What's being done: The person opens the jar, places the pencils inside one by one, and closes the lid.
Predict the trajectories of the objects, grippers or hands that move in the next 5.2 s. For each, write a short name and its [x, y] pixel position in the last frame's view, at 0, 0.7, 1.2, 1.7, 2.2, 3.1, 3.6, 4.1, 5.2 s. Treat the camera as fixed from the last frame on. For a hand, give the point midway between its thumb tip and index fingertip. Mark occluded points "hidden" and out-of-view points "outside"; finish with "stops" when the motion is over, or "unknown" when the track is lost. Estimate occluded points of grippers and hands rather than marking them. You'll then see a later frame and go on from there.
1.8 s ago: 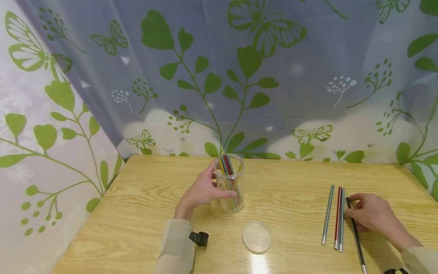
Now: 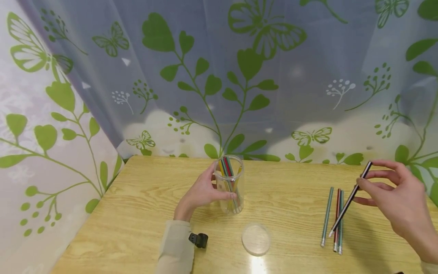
black striped pencil: [350, 199] [334, 173] [320, 158] [294, 149] [266, 151] [253, 160] [241, 167] [234, 175] hidden
right hand: [355, 169] [348, 151] [339, 139] [318, 133] [287, 139] [266, 149] [254, 154] [245, 160] [256, 170]

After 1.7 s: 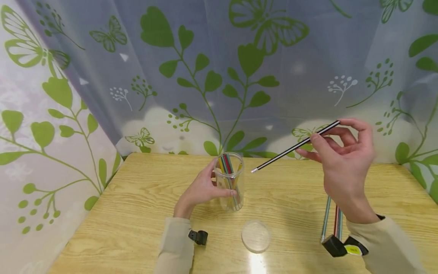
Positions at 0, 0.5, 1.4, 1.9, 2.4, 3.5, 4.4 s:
black striped pencil: [295, 147] [267, 149] [253, 157] [241, 165] [234, 173] hidden hidden
right hand: [320, 130] [288, 136] [266, 147] [254, 152] [246, 158] [256, 167] [317, 173]

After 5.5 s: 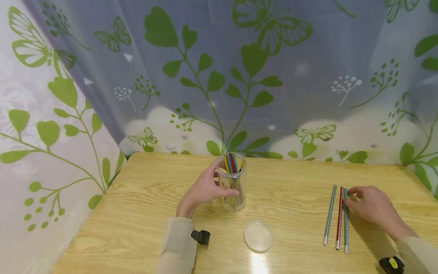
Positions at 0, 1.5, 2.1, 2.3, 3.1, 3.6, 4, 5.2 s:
teal pencil: [346, 220] [358, 214] [353, 196] [349, 189] [341, 163] [329, 152] [323, 144] [259, 144]
right hand: [340, 193] [351, 180] [351, 166] [353, 161] [350, 142] [342, 130] [337, 126] [274, 131]

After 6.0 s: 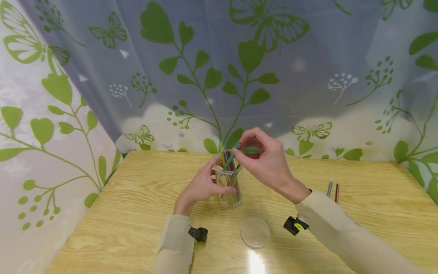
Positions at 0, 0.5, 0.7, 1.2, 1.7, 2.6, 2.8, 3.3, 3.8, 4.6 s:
teal pencil: [231, 159] [229, 170] [229, 173] hidden hidden hidden hidden hidden hidden hidden
red pencil: [337, 194] [337, 194] [337, 194] [337, 194] [337, 194] [337, 194] [337, 194] [337, 194] [337, 194] [339, 217]
right hand: [236, 148] [229, 158] [227, 161] [224, 162] [222, 164] [242, 159] [259, 158] [296, 165] [326, 174] [331, 189]

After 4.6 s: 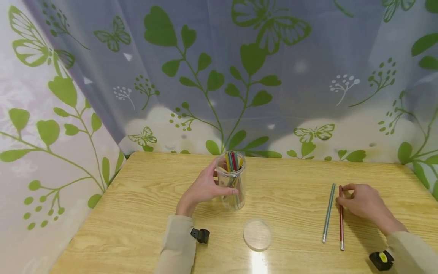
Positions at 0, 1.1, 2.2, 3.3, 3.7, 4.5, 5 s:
red pencil: [341, 218] [347, 210] [334, 175] [308, 144] [302, 134] [249, 137] [232, 147]
right hand: [334, 190] [344, 179] [353, 157] [347, 136] [332, 128] [265, 126] [237, 138]

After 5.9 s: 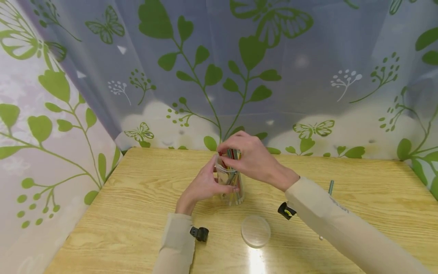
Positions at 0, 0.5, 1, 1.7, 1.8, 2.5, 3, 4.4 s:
teal pencil: [331, 187] [331, 187] [331, 187] [331, 187] [331, 187] [331, 187] [331, 187] [329, 209]
right hand: [220, 156] [220, 160] [227, 161] [246, 149] [254, 148] [294, 158] [313, 171] [319, 185]

